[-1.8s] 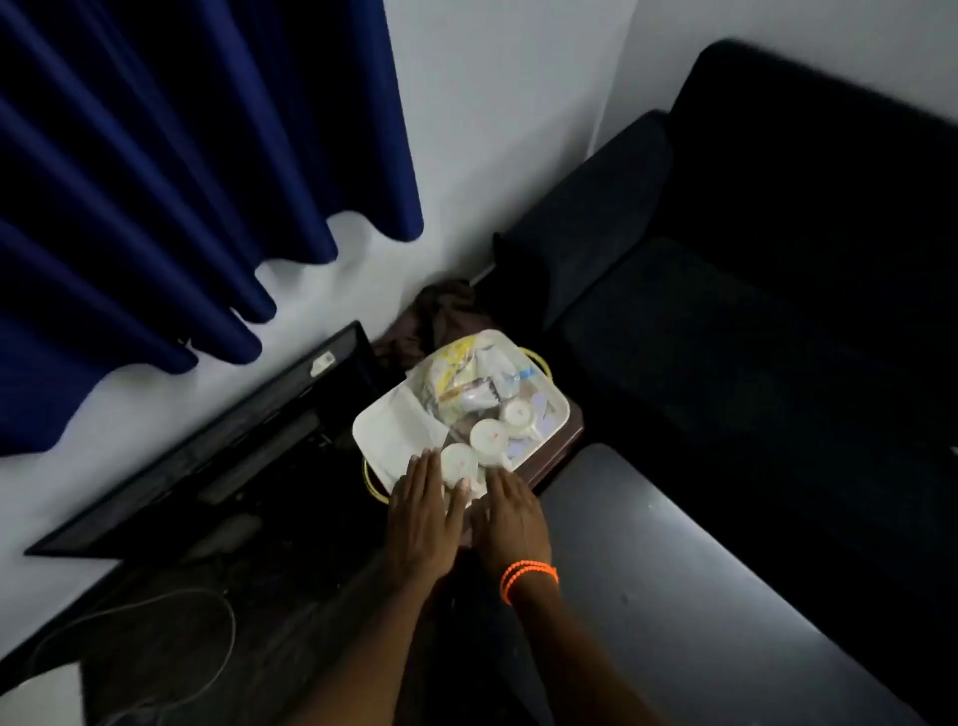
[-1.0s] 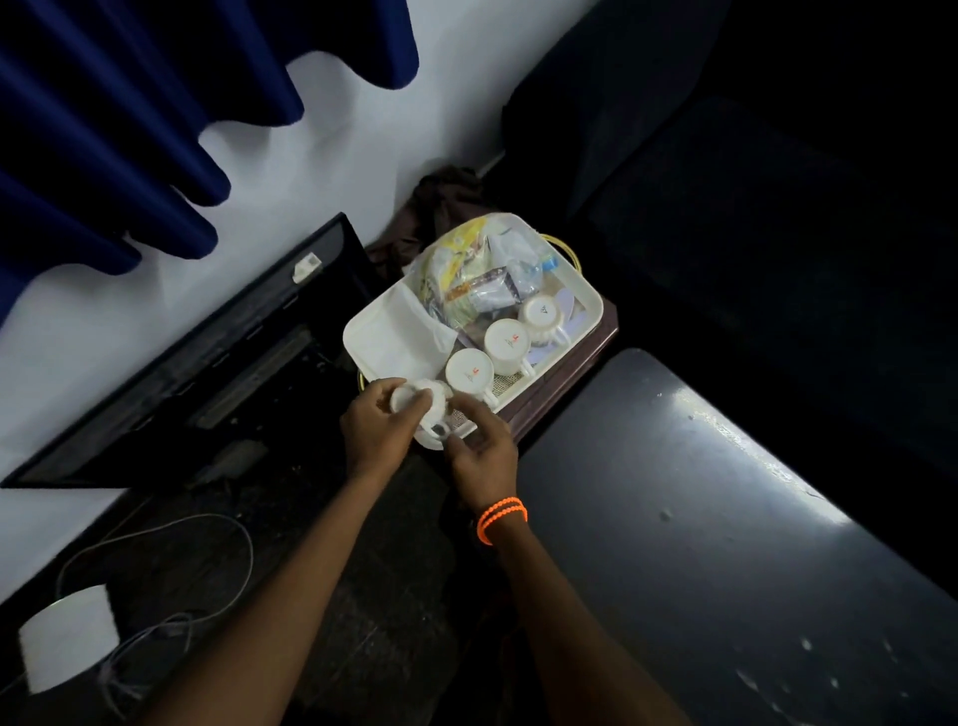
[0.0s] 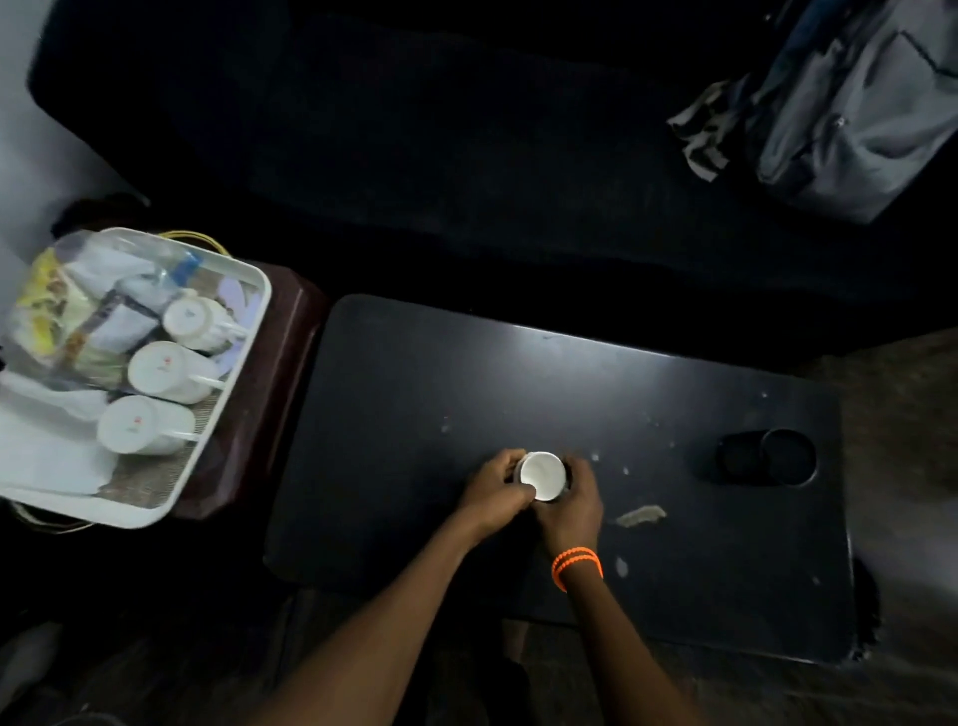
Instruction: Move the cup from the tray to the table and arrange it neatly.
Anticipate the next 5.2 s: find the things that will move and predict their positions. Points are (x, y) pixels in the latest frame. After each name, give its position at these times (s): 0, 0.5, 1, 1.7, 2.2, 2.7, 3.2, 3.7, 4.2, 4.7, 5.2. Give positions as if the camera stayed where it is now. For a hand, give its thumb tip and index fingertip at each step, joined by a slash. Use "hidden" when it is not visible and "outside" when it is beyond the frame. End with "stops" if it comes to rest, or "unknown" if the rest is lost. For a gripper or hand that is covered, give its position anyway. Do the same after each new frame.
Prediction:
small patterned white teacup: (540, 476) (576, 509) stops
plain white cup: (144, 425) (144, 425) (144, 425) (130, 446) (373, 462) (524, 519) (534, 519) stops
plain white cup: (171, 371) (171, 371) (171, 371) (171, 371) (171, 371) (171, 371) (171, 371) (171, 365) (166, 374) (395, 420) (490, 460)
left hand: (526, 499)/(526, 460) (547, 538)/(547, 490) (184, 453)/(178, 436) (109, 420)/(125, 442) (355, 497)/(360, 458) (502, 530)/(511, 491) (462, 502)/(469, 464) (194, 350)/(135, 356) (166, 369)/(140, 378) (401, 462)/(378, 409) (476, 494)/(476, 447)
right hand: (527, 496)/(548, 470) (565, 539)/(590, 497) (354, 506)/(376, 450) (150, 473)/(147, 419) (354, 495)/(387, 452) (500, 542)/(532, 514) (511, 570)/(549, 589) (325, 499)/(352, 488) (206, 382)/(220, 401) (388, 447)/(409, 407) (493, 493)/(499, 440)

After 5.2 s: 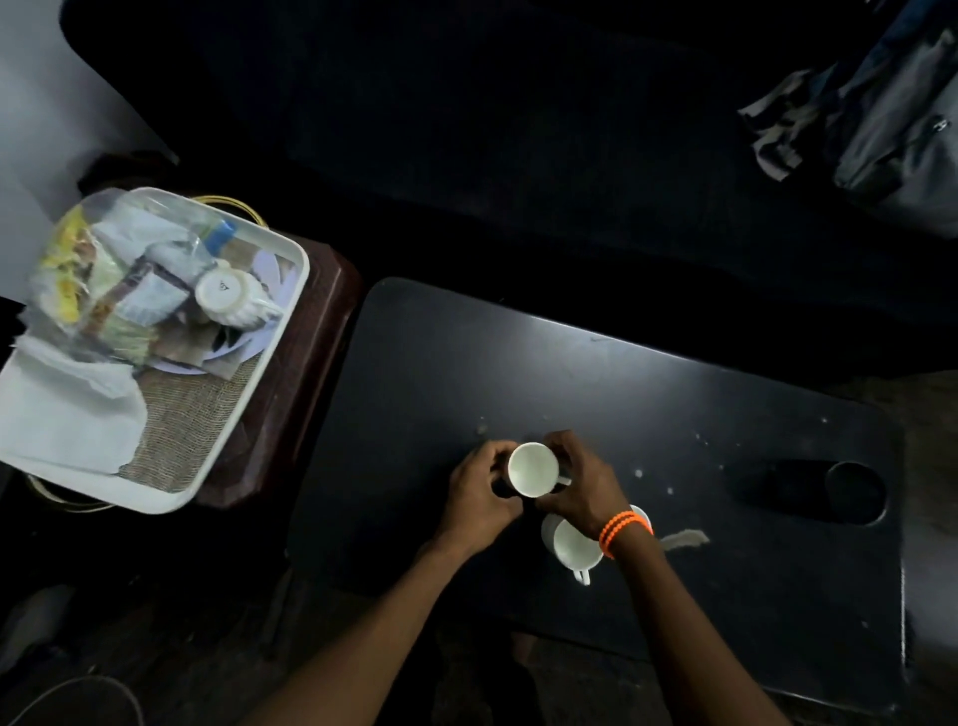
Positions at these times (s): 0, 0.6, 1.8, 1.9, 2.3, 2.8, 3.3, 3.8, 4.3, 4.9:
small patterned white teacup: (639, 519) (639, 519) (639, 519) (639, 519) (639, 519) (639, 519) (639, 519) (639, 519) (654, 546) (696, 624)
plain white cup: (531, 470) (543, 492) stops
small patterned white teacup: (232, 296) (232, 296) (248, 304) (238, 293) (460, 336) (612, 432) (599, 441) (598, 449) stops
left hand: (514, 505)/(516, 454) (526, 527)/(526, 480) (257, 300)/(222, 291) (246, 301)/(206, 288) (462, 375)/(430, 323) (592, 467)/(611, 416) (590, 478)/(601, 434) (622, 542)/(617, 498) (616, 553)/(639, 520) (635, 605)/(673, 580)
right hand: (533, 506)/(543, 450) (548, 504)/(545, 460) (330, 332)/(337, 328) (304, 305)/(310, 314) (444, 344)/(466, 324) (591, 442)/(617, 422) (579, 454)/(601, 424) (635, 561)/(651, 513) (624, 562)/(651, 531) (639, 618)/(674, 612)

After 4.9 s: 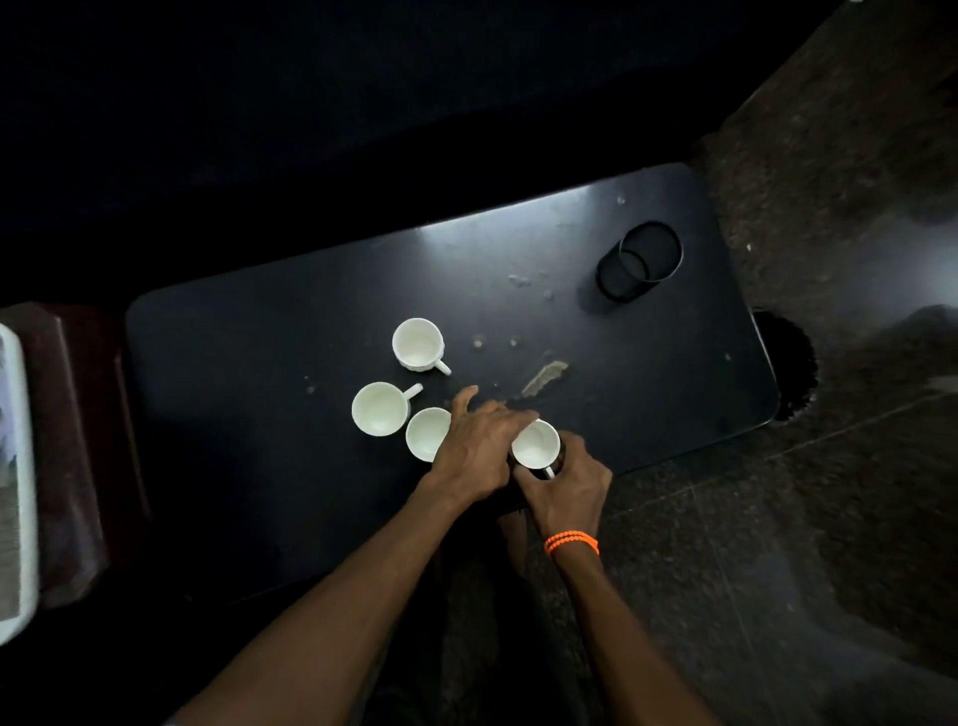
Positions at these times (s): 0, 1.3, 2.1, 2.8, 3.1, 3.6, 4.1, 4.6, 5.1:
plain white cup: (430, 434) (427, 463) (423, 484) stops
small patterned white teacup: (418, 344) (418, 344) (418, 344) (423, 342) (431, 346) (460, 351) (491, 352) stops
left hand: (506, 457)/(534, 417) (413, 494)/(403, 454) (364, 470)/(348, 437) (407, 323)/(410, 308) (410, 305)/(404, 346) (432, 310)/(439, 348) (469, 314)/(485, 350) (441, 316)/(428, 364) (352, 358)/(373, 385)
right hand: (515, 466)/(545, 444) (448, 476)/(449, 449) (439, 460)/(453, 438) (462, 346)/(450, 371) (464, 328)/(457, 345) (490, 325)/(474, 331) (521, 319)/(506, 325) (535, 326)/(525, 333) (421, 353)/(398, 381)

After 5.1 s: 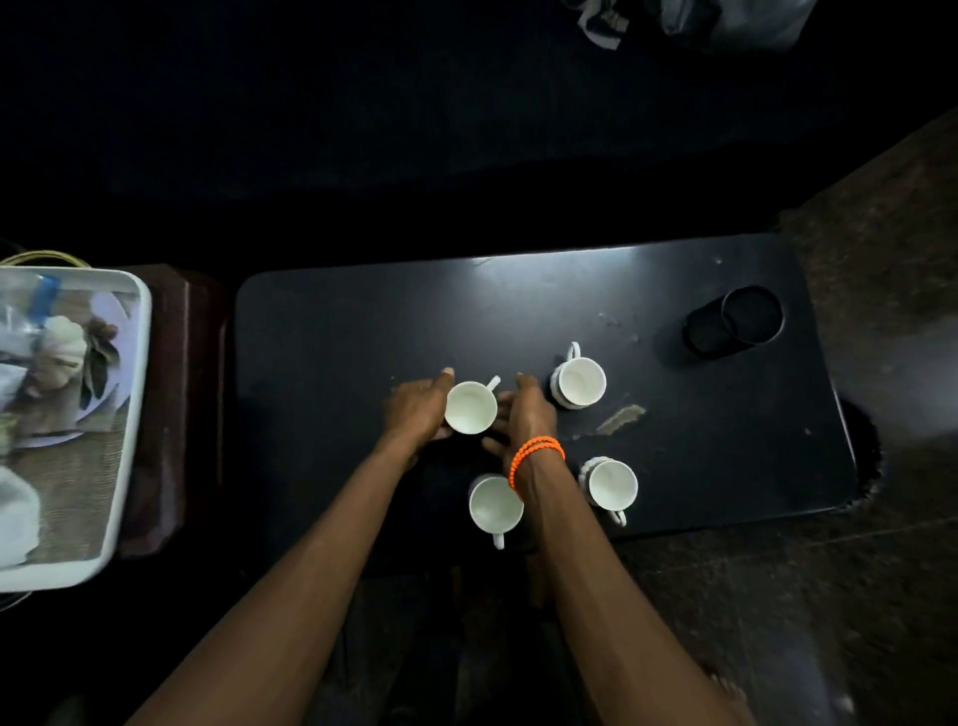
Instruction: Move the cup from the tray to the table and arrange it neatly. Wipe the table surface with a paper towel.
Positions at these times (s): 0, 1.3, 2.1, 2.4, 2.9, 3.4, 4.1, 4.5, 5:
plain white cup: (470, 407) (471, 387) stops
black cylindrical holder: (735, 322) (735, 322) (735, 322) (735, 318) (738, 356) (701, 398) (704, 410) stops
white paper towel: (16, 516) (16, 516) (16, 516) (16, 516) (16, 516) (16, 516) (16, 516) (16, 516) (13, 487)
left hand: (447, 367)/(460, 396) (434, 384)/(439, 404) (495, 387)/(439, 367) (479, 428)/(436, 415) (475, 423)/(438, 410) (467, 426)/(430, 415) (291, 430)/(266, 425) outside outside
right hand: (516, 374)/(488, 397) (587, 351)/(602, 355) (629, 337)/(659, 328) (692, 326)/(775, 288) (706, 365)/(771, 330) (668, 410)/(731, 368) (518, 361)/(575, 318) (110, 478)/(133, 425) outside/(9, 462)

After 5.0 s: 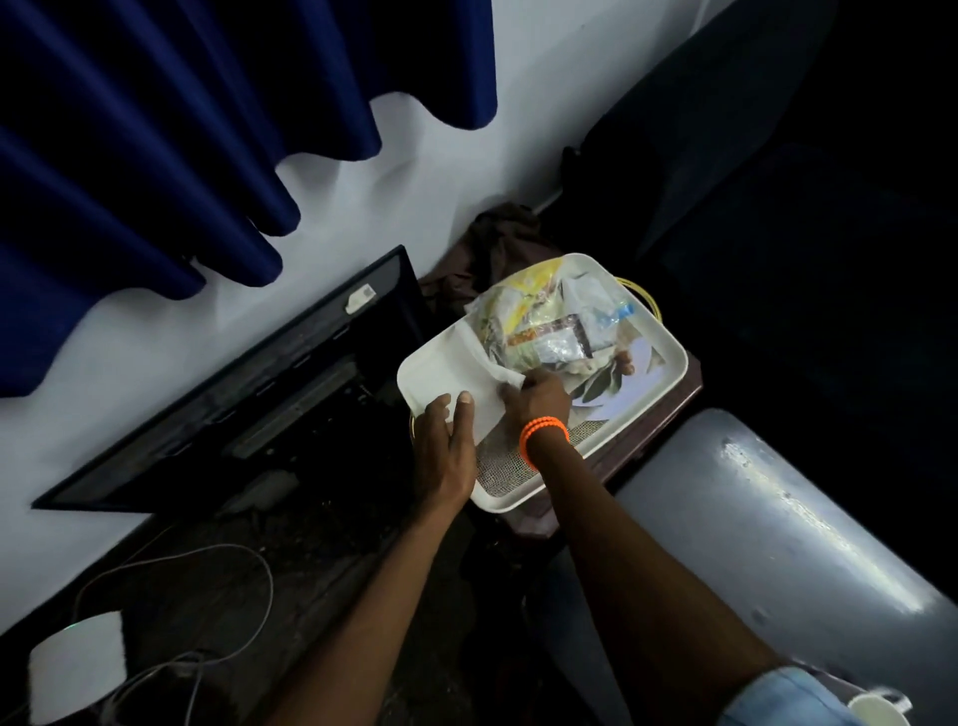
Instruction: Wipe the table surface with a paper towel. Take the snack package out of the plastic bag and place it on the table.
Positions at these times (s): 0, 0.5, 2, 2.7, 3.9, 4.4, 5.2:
white paper towel: (461, 379) (607, 458) outside outside outside stops
left hand: (464, 399)/(455, 397) (563, 439)/(591, 445) outside outside outside (842, 572)/(857, 575) (529, 299)/(505, 323)
right hand: (503, 388)/(515, 390) (660, 500)/(670, 493) outside outside outside (934, 630)/(947, 623) (612, 291)/(603, 314)

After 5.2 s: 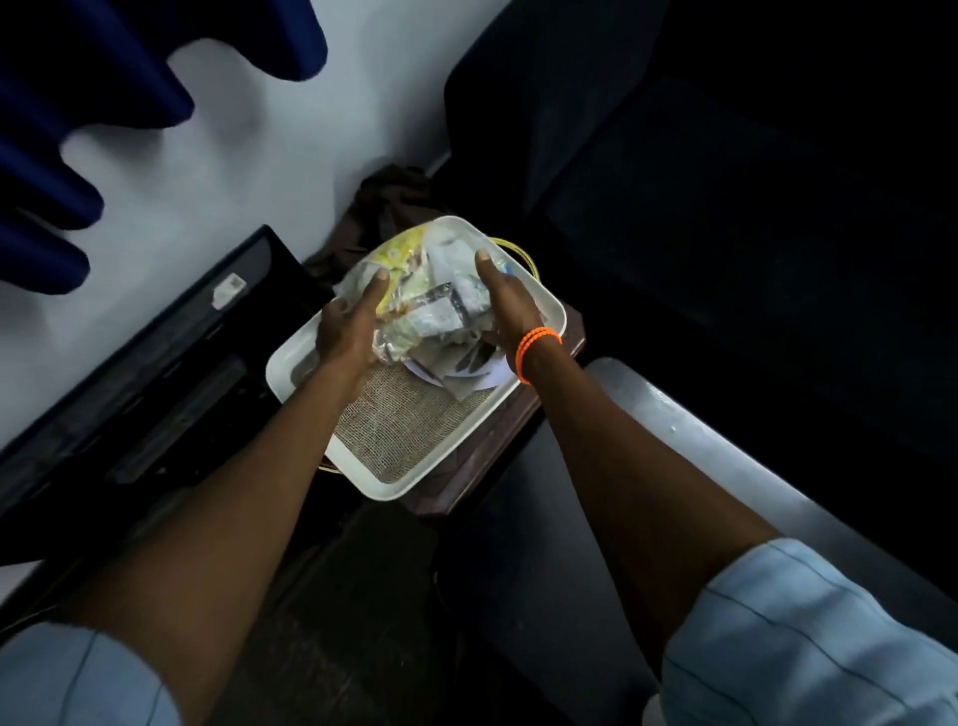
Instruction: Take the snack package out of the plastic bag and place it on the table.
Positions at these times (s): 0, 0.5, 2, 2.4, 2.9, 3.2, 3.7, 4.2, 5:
clear plastic zip bag: (419, 292) (422, 269) (690, 518) (703, 548) (665, 526) (664, 519) (657, 538) (626, 497) (630, 547)
yellow snack packet: (400, 260) (432, 238) (706, 552) (621, 531) (736, 540) (820, 496) (756, 535) stops
green snack packet: hidden hidden (662, 486) (652, 495) (629, 478) (616, 469) (624, 471) (747, 534) (695, 485)
dark brown snack packet: hidden hidden hidden hidden (614, 551) (634, 523) (619, 531) (603, 502) (578, 514)
left hand: (386, 273)/(376, 300) (407, 292)/(382, 254) (646, 446)/(650, 437) (644, 456)/(646, 463) (604, 432)/(604, 439) (587, 429)/(587, 445) (617, 455)/(615, 458) (564, 438)/(576, 457) (564, 470)/(567, 471)
right hand: (473, 253)/(476, 278) (466, 300)/(471, 323) (801, 522)/(834, 485) (649, 531)/(634, 494) (774, 552)/(771, 554) (841, 524)/(873, 529) (620, 464)/(626, 499) (764, 577)/(757, 518) (565, 491)/(572, 505)

